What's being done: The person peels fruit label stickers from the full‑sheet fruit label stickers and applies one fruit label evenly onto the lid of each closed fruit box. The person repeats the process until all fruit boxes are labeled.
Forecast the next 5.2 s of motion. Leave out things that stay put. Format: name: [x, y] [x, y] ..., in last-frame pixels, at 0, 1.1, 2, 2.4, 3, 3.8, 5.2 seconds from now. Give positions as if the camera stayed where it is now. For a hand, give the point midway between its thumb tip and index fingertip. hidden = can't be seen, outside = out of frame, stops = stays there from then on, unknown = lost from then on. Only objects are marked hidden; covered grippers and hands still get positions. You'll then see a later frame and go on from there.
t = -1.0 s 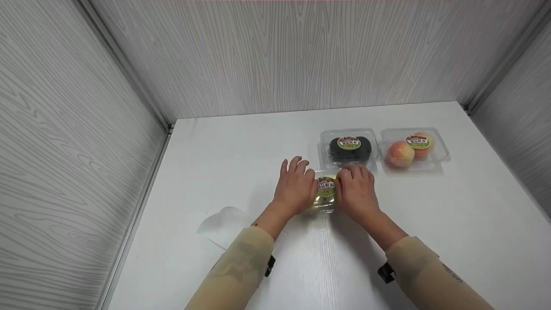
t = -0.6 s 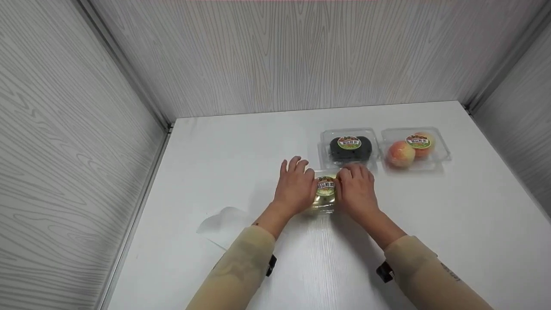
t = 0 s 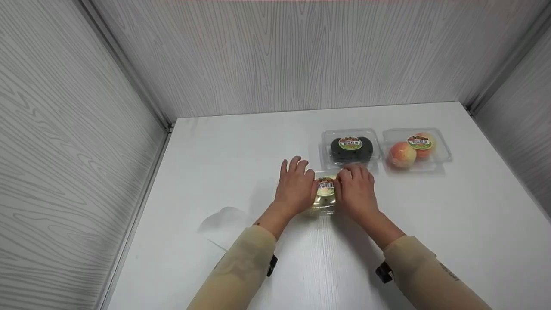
right hand: [334, 177] [334, 175] [323, 180] [327, 180] [332, 174] [330, 176] [335, 169]

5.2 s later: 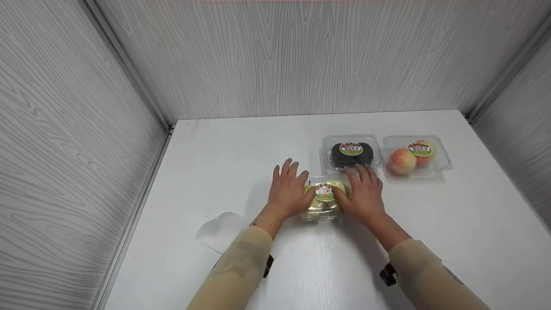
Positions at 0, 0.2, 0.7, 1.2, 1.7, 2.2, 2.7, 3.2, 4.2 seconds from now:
clear plastic box of yellow pears: [325, 198] [325, 198] [325, 198] [325, 198] [325, 199] [324, 199] [314, 197] [301, 195] [291, 183]
left hand: [307, 175] [306, 174] [309, 183] [311, 195] [310, 201] [308, 199] [298, 198] [285, 194] [275, 182]
right hand: [336, 174] [337, 172] [339, 179] [340, 196] [340, 198] [340, 198] [329, 196] unknown

